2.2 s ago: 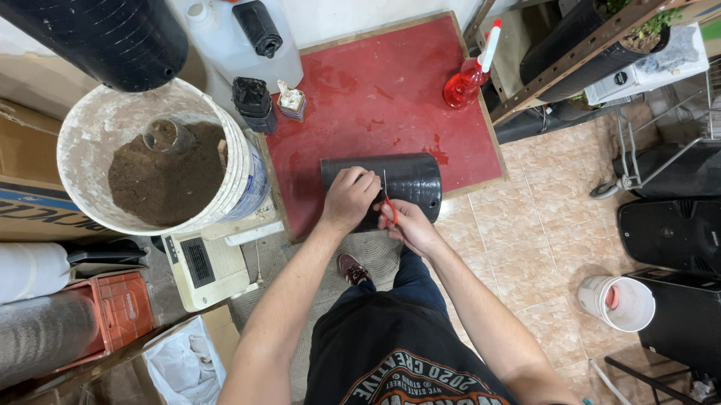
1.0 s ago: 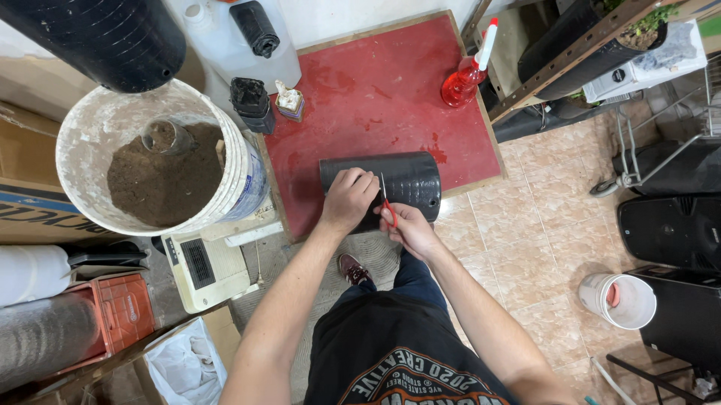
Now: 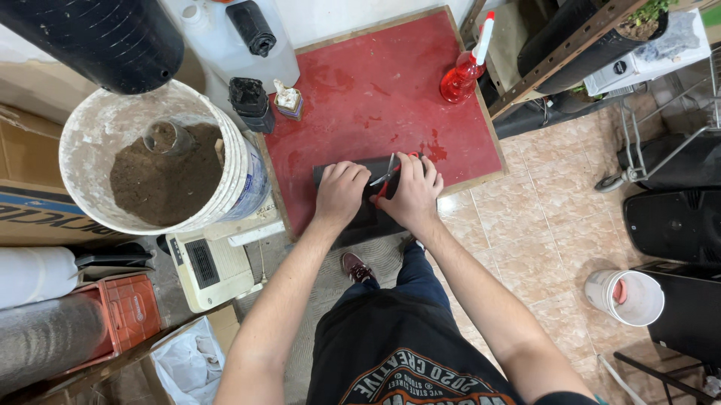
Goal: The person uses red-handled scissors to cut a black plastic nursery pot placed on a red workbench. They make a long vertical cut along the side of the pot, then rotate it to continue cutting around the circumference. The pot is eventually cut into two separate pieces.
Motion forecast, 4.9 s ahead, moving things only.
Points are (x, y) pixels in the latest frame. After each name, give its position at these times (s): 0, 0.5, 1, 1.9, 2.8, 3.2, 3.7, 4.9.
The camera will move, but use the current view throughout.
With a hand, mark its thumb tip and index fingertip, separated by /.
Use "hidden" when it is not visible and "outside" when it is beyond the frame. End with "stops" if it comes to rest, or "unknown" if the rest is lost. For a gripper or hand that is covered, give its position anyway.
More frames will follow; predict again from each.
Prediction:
red-handled scissors: (389, 180) (387, 189) (390, 189) (383, 208) (389, 201) (390, 204) (387, 204) (383, 203)
left hand: (364, 174)/(365, 174) (362, 194)/(357, 172) (363, 187)/(358, 160) (364, 173)/(365, 178) (369, 179)/(372, 173) (371, 183)/(376, 177) (373, 185)/(370, 191) (366, 184)/(370, 192)
right hand: (378, 203)/(398, 155) (385, 209)/(395, 167) (385, 208)/(399, 169) (375, 211)/(373, 220) (381, 202)/(382, 214) (384, 208)/(384, 216) (381, 209)/(382, 217) (378, 208)/(371, 210)

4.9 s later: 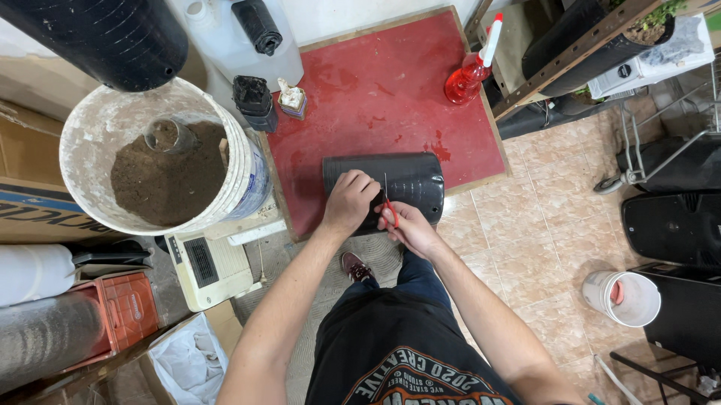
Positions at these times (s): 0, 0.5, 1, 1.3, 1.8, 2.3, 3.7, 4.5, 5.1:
black plastic nursery pot: (384, 191) (382, 191) (382, 190) (381, 191) (381, 193) (373, 198) (387, 205) (381, 211) (381, 204)
red-handled scissors: (388, 202) (386, 202) (385, 203) (386, 202) (385, 202) (397, 206) (398, 197) (386, 220) (388, 212)
left hand: (372, 183)/(375, 191) (363, 187)/(369, 203) (369, 185)/(368, 203) (378, 198)/(373, 203) (380, 201)/(368, 171) (353, 176)/(358, 173) (371, 194)/(361, 179) (355, 200)/(343, 179) (370, 184)/(372, 172)
right hand: (383, 208)/(376, 210) (385, 203)/(380, 213) (380, 208)/(378, 214) (381, 202)/(377, 214) (378, 209)/(376, 211) (398, 210)/(386, 216) (396, 206)/(402, 186) (376, 227)/(379, 224) (380, 211)/(375, 224)

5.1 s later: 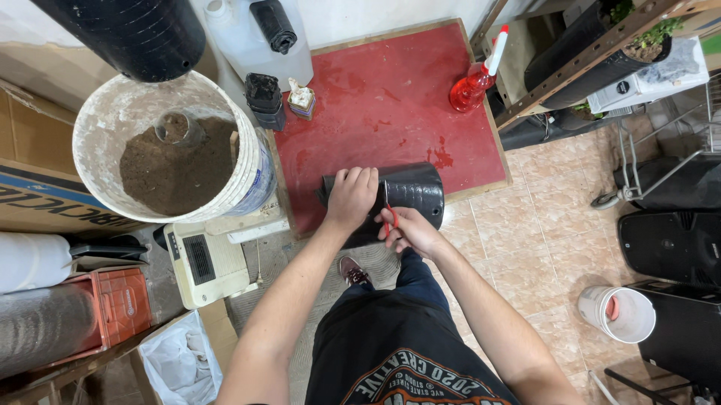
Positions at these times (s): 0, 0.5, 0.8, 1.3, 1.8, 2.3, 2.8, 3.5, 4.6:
left hand: (372, 182)/(375, 170) (380, 187)/(383, 178) (384, 189)/(381, 188) (367, 187)/(368, 190) (375, 188)/(370, 196) (374, 190)/(367, 198) (376, 194)/(371, 200) (376, 192)/(370, 201) (358, 180)/(361, 185)

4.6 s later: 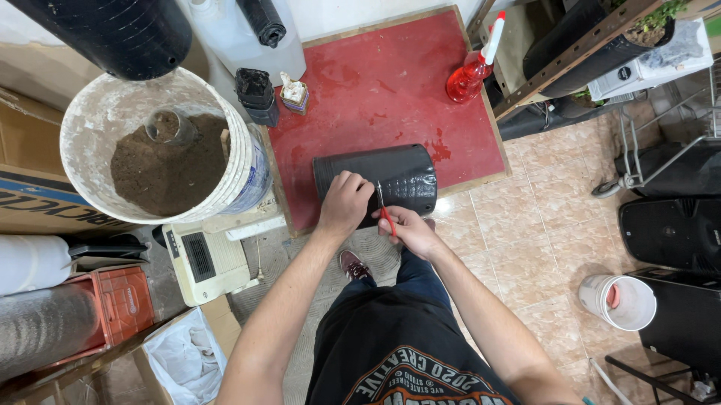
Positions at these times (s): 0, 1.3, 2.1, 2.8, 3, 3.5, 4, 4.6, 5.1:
black plastic nursery pot: (376, 186) (384, 192) (386, 195) (384, 196) (383, 195) (382, 192) (382, 202) stops
red-handled scissors: (383, 210) (388, 212) (387, 209) (385, 213) (385, 212) (388, 216) (397, 189) (398, 187) (398, 195)
left hand: (356, 177)/(359, 182) (375, 192)/(371, 200) (375, 192)/(370, 202) (377, 194)/(369, 202) (375, 191)/(366, 205) (377, 187)/(369, 187) (376, 188)/(367, 191) (331, 207)/(364, 186) (359, 164)/(334, 159)
right hand: (377, 218)/(373, 216) (386, 209)/(375, 220) (380, 213)/(376, 220) (377, 219)/(375, 222) (378, 218)/(376, 220) (386, 224)/(379, 223) (388, 216)/(404, 171) (390, 209)/(404, 175) (388, 215)/(404, 185)

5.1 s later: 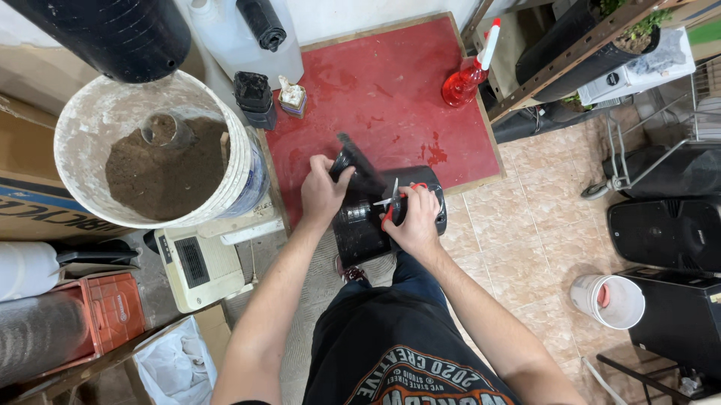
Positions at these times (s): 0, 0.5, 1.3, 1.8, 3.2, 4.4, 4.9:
black plastic nursery pot: (381, 208) (382, 210) (380, 217) (380, 220) (396, 183) stops
red-handled scissors: (395, 199) (396, 199) (401, 209) (401, 206) (422, 184) (399, 197) (395, 189)
left hand: (356, 169)/(331, 165) (348, 198)/(368, 161) (306, 154)/(313, 172) (372, 229)/(364, 177) (388, 169)/(396, 154) (372, 188)/(367, 160) (372, 182)/(376, 170)
right hand: (385, 220)/(401, 189) (386, 218)/(402, 187) (387, 224)/(405, 194) (393, 224)/(400, 194) (413, 205)/(427, 171) (391, 194)/(390, 206) (393, 183)/(385, 197)

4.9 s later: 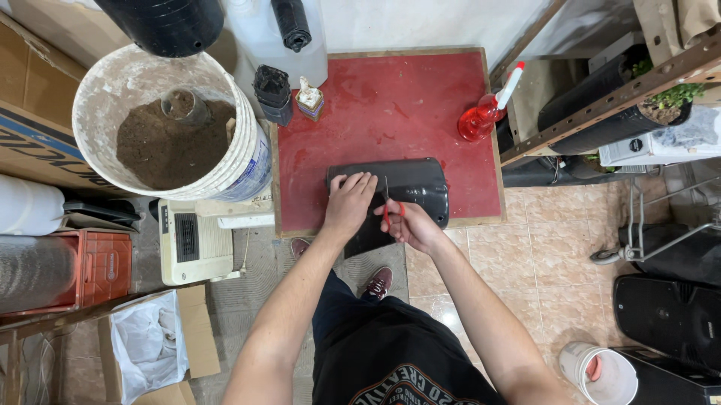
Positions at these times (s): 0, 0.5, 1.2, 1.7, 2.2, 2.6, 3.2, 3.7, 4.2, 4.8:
right hand: (387, 198)/(377, 210) (381, 211)/(380, 212) (392, 195)/(380, 201) (390, 195)/(380, 203) (380, 208)/(379, 207) (380, 210)/(378, 208) (392, 206)/(379, 213) (382, 212)/(380, 212) stops

